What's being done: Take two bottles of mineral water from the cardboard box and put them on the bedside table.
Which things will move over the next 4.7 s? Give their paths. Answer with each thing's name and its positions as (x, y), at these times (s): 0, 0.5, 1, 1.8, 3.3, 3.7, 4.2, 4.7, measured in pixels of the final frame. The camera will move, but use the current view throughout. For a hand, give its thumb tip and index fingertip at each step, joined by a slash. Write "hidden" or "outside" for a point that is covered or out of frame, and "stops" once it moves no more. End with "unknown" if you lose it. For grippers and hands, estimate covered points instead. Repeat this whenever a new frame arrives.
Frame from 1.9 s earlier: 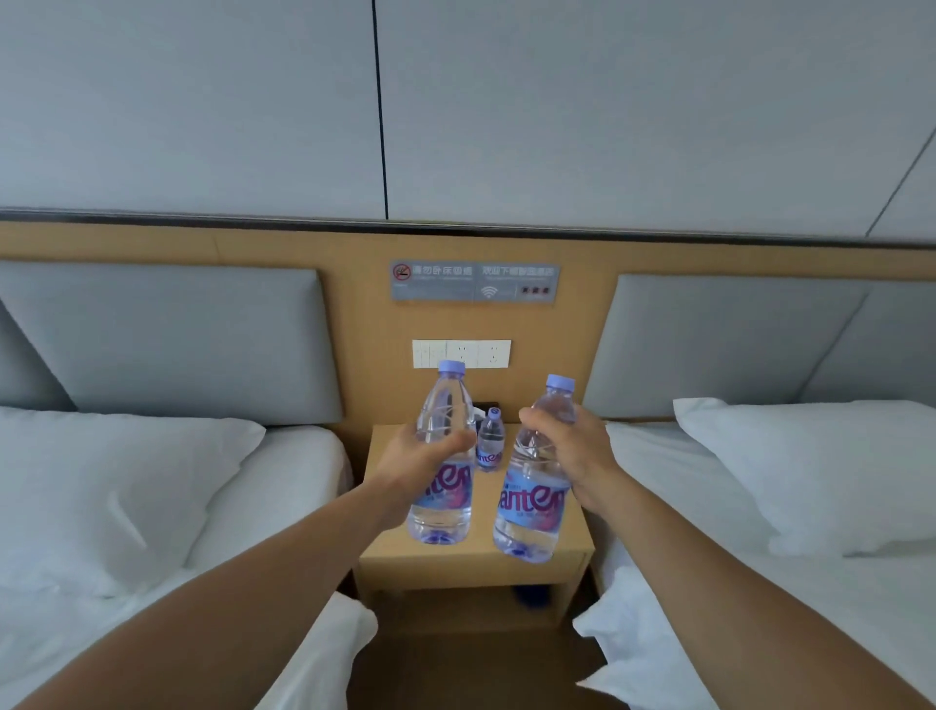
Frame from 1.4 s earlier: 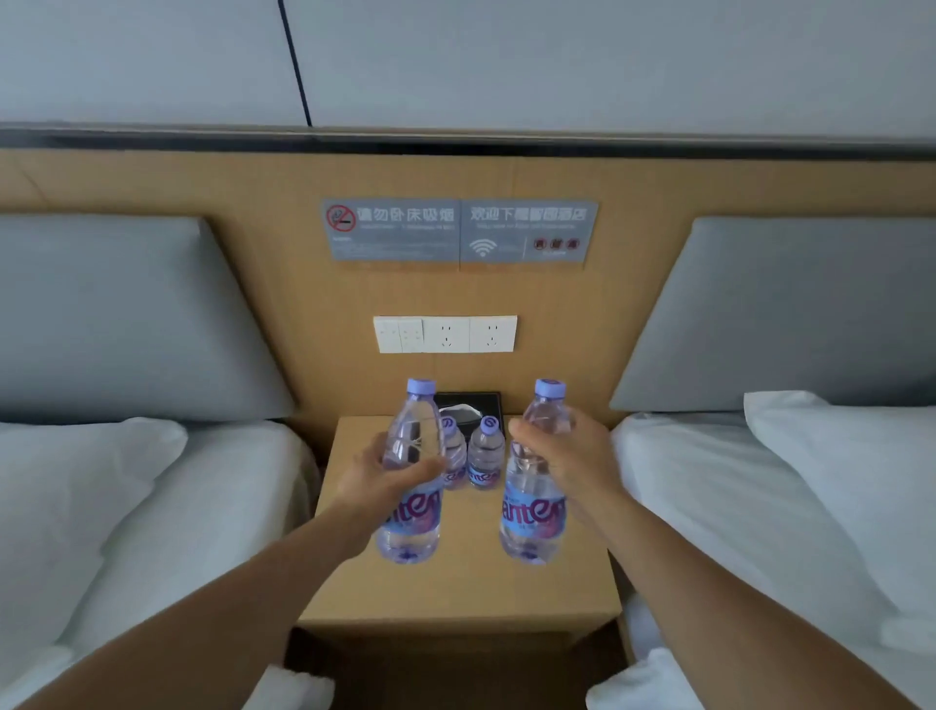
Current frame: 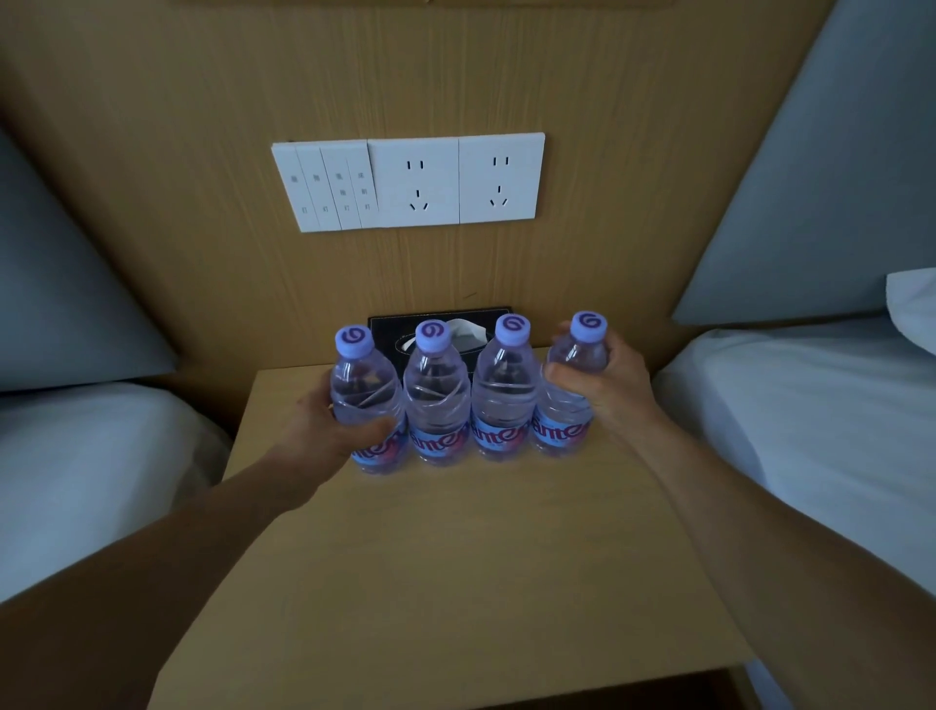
clear water bottle with purple cap: (367, 403) (366, 402) (371, 363) hidden hidden hidden hidden hidden
clear water bottle with purple cap: (570, 385) (575, 379) (646, 307) (646, 307) hidden hidden hidden hidden
left hand: (388, 430)/(376, 390) (401, 423)/(359, 374) (546, 243)/(479, 161) unknown
right hand: (547, 372)/(558, 349) (540, 368)/(569, 328) (684, 300)/(730, 204) unknown

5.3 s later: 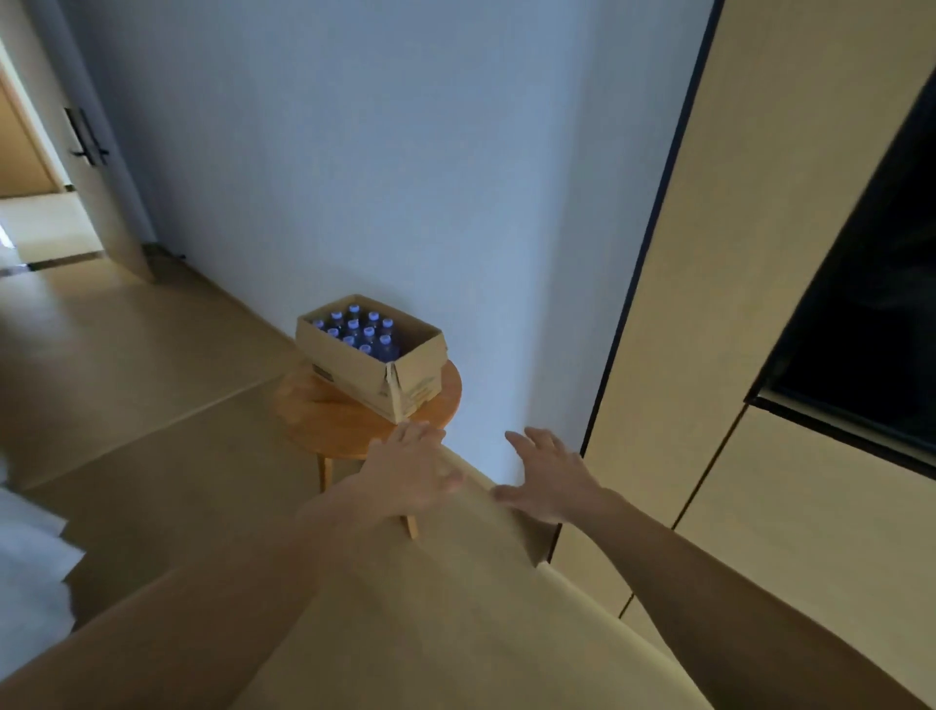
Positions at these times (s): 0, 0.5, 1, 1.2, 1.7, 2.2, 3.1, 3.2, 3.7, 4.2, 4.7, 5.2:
clear water bottle with purple cap: (385, 350) (385, 350) (385, 350) (385, 350) (385, 350) (387, 351) (341, 221) (331, 228) (311, 272) (317, 302) (316, 292) (291, 274)
clear water bottle with purple cap: (366, 351) (366, 351) (366, 351) (366, 351) (366, 351) (366, 351) (366, 351) (366, 351) (366, 351) (370, 366) (363, 327) (321, 262)
left hand: (464, 469)/(445, 427) (418, 352)/(402, 336) (404, 309)/(386, 300) (392, 306)/(372, 297) (359, 319)/(339, 316) (355, 330)/(334, 329) (334, 243)/(335, 251) (338, 241)/(333, 248) (325, 270)/(315, 282) (328, 304)/(322, 305) (327, 293)/(319, 296) (304, 269)/(286, 285)
right hand: (492, 488)/(509, 426) (436, 371)/(448, 334) (419, 311)/(419, 290) (403, 312)/(402, 295) (379, 330)/(378, 325) (384, 361)/(381, 354) (335, 211)/(324, 214) (322, 210)/(311, 214) (342, 310)/(335, 307) (375, 377)/(357, 369) (360, 337)/(351, 331) (306, 259)/(297, 260)

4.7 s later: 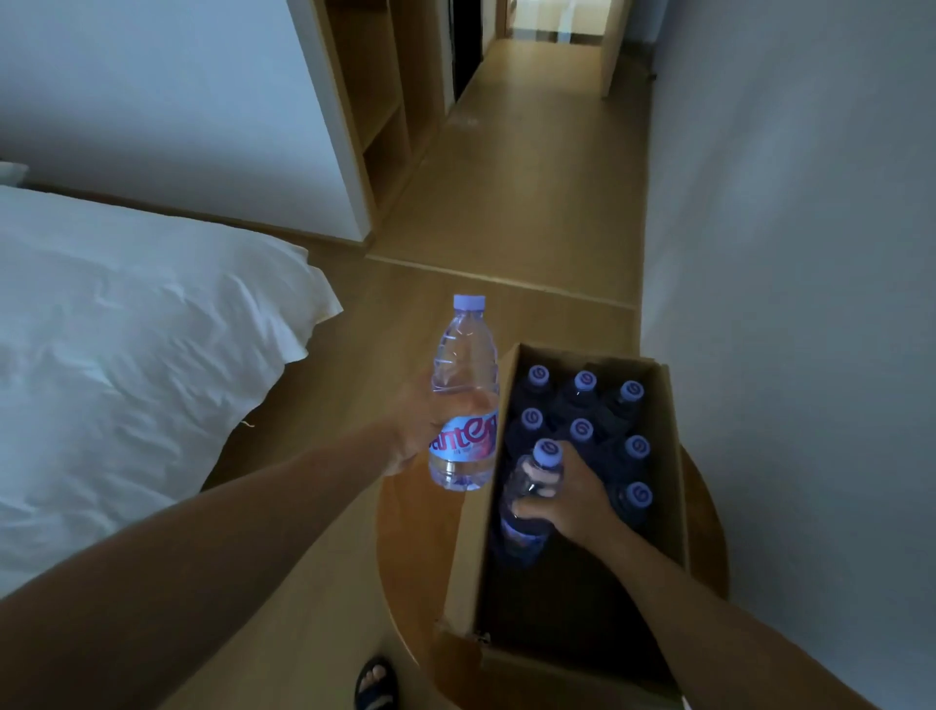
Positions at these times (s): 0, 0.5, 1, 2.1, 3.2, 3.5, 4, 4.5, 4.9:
clear water bottle with purple cap: (464, 395) (310, 398) outside hidden hidden hidden hidden hidden hidden
clear water bottle with purple cap: (531, 502) (452, 385) outside hidden hidden hidden hidden hidden hidden
left hand: (493, 408)/(492, 388) (355, 405)/(355, 375) outside unknown
right hand: (511, 511)/(532, 464) (449, 342)/(441, 321) outside unknown

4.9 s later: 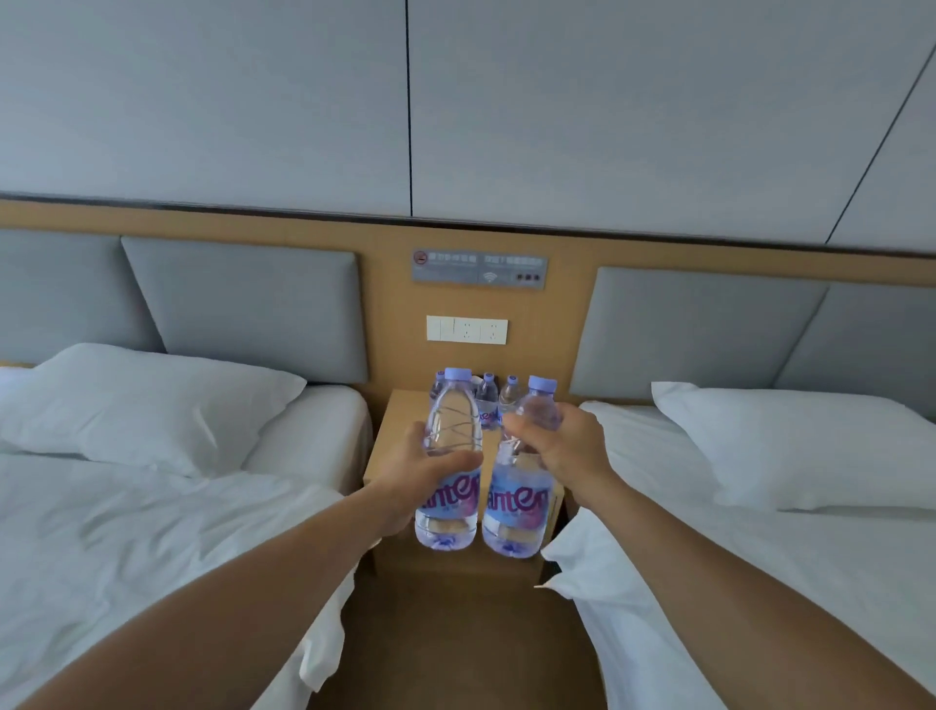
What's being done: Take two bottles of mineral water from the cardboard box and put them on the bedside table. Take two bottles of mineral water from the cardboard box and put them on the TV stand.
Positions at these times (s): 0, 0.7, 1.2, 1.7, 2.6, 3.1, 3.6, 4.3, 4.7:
clear water bottle with purple cap: (450, 461) (463, 360) (468, 388) (465, 405) (463, 408) (464, 414) (464, 414) hidden hidden
clear water bottle with purple cap: (524, 468) (509, 366) (492, 390) (486, 405) (485, 408) (486, 404) (486, 404) hidden hidden
left hand: (486, 458)/(451, 432) (479, 374)/(468, 358) (472, 404)/(471, 391) (471, 419)/(460, 411) (466, 423)/(456, 408) (485, 374)/(465, 363) (548, 335)/(538, 323) (935, 705)/outside unknown
right hand: (506, 417)/(521, 421) (495, 350)/(507, 350) (483, 385)/(490, 379) (478, 404)/(487, 394) (476, 408)/(485, 400) (494, 372)/(505, 372) (568, 338)/(592, 336) outside unknown

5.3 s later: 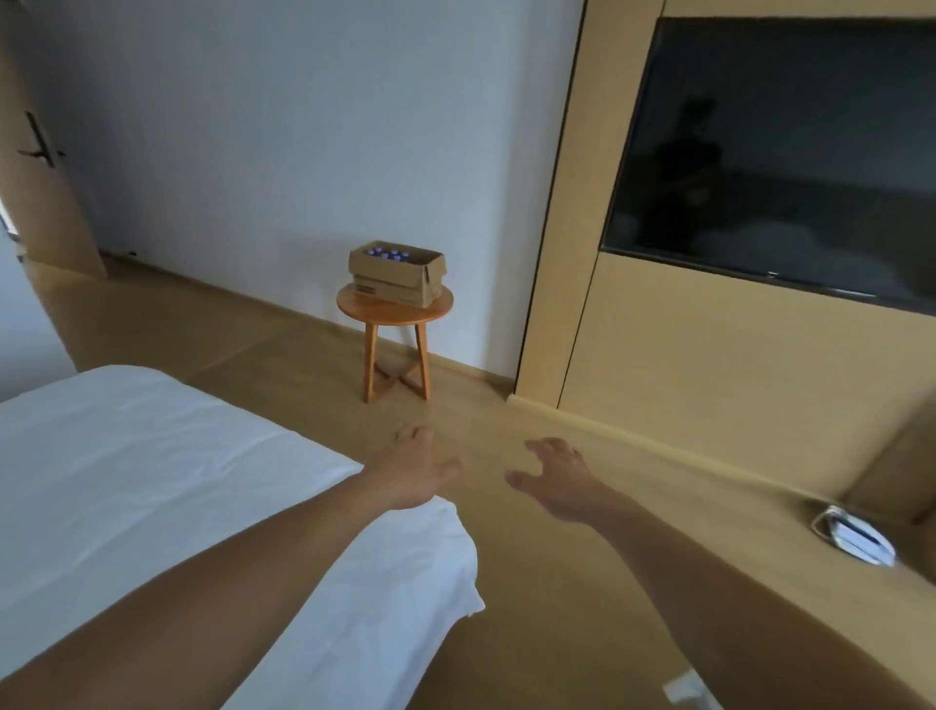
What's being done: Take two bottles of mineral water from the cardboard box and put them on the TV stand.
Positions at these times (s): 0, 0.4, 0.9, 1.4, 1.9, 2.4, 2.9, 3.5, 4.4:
clear water bottle with purple cap: hidden hidden hidden hidden (399, 267) (399, 267) (399, 267) (399, 267) (398, 238)
left hand: (459, 456)/(428, 422) (546, 385)/(522, 363) (554, 323)/(533, 313) (523, 279)/(509, 277) (500, 250)/(486, 249) (456, 235)/(445, 238) (421, 228)/(410, 230) (397, 241)/(383, 243) (386, 236)/(375, 239)
right hand: (506, 473)/(527, 440) (575, 396)/(591, 378) (578, 328)/(586, 318) (536, 283)/(542, 277) (510, 250)/(511, 245) (465, 233)/(464, 229) (430, 228)/(431, 226) (398, 252)/(396, 254) (391, 231)/(390, 232)

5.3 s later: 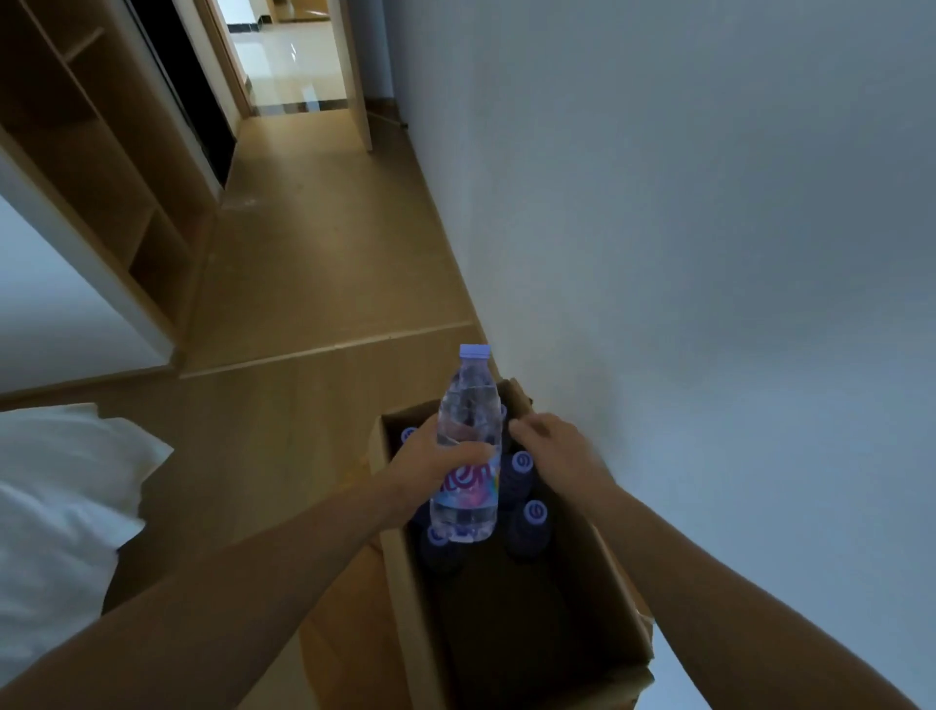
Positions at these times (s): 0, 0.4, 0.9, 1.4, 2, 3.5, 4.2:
clear water bottle with purple cap: (468, 445) (452, 456) (440, 437) (437, 347) (572, 501) hidden hidden
clear water bottle with purple cap: (529, 531) (519, 534) (520, 506) (552, 388) (714, 640) hidden hidden
left hand: (488, 456)/(485, 432) (474, 462)/(471, 446) (471, 441)/(461, 433) (476, 353)/(462, 351) (634, 538)/(609, 510) unknown
right hand: (507, 419)/(517, 437) (503, 544)/(518, 496) (498, 519)/(521, 485) (539, 355)/(552, 353) (732, 580)/(782, 572) unknown

